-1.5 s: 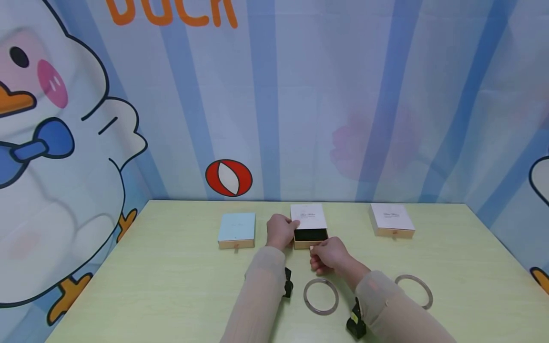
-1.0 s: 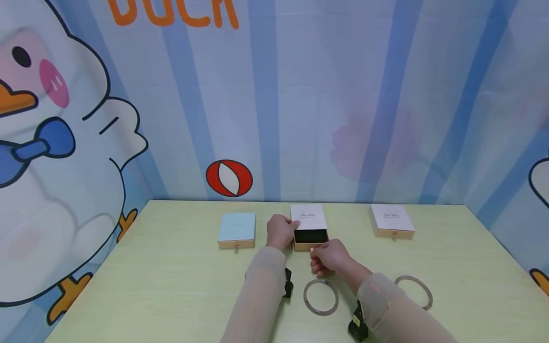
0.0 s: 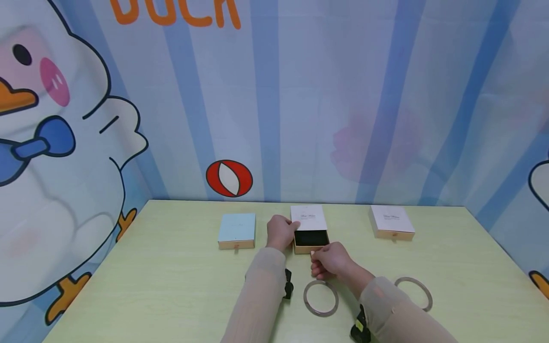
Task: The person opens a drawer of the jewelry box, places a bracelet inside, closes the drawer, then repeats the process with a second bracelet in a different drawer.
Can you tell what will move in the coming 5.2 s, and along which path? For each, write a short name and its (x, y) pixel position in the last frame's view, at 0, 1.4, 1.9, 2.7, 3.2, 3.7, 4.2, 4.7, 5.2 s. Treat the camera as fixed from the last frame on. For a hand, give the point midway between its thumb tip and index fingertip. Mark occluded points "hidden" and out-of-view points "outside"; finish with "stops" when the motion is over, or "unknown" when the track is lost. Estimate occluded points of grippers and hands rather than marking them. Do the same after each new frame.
right hand: (307, 251) (309, 254) (309, 256) (309, 258) (310, 258) (310, 262) (311, 268) (318, 274) (323, 273)

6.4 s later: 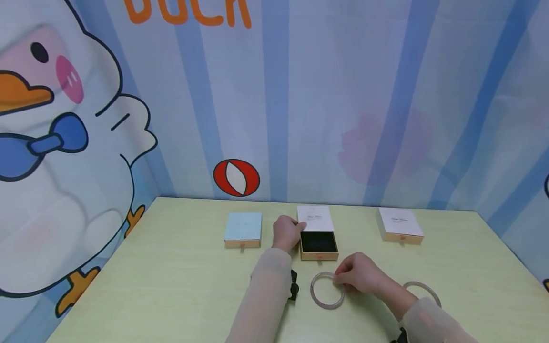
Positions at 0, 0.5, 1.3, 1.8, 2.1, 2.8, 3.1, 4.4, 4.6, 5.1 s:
translucent pale bangle bracelet: (327, 291) (328, 288) (329, 281) (330, 277) (330, 275) (332, 272) (332, 271) (334, 265) (334, 263) (332, 259)
right hand: (329, 271) (330, 271) (332, 265) (334, 261) (334, 259) (334, 257) (335, 256) (337, 251) stops

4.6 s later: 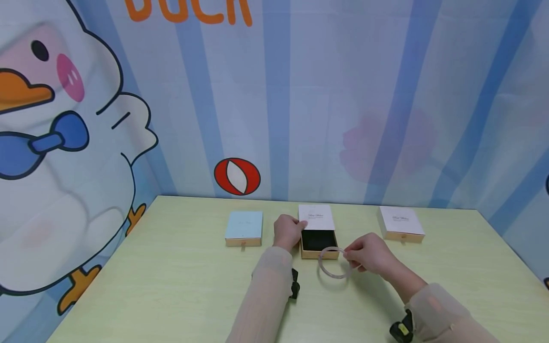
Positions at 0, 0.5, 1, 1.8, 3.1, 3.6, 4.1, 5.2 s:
translucent pale bangle bracelet: (335, 262) (333, 258) (331, 253) (329, 249) (326, 246) (325, 244) (323, 244) (321, 240)
right hand: (338, 250) (337, 247) (336, 243) (335, 240) (331, 235) stops

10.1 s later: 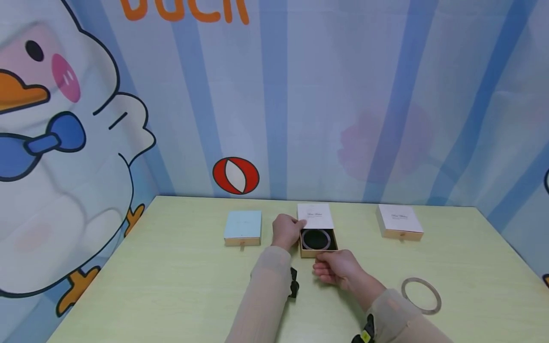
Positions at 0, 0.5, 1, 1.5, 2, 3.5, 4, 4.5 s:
right hand: (312, 250) (312, 249) (311, 247) (311, 245) (310, 243) (309, 237) stops

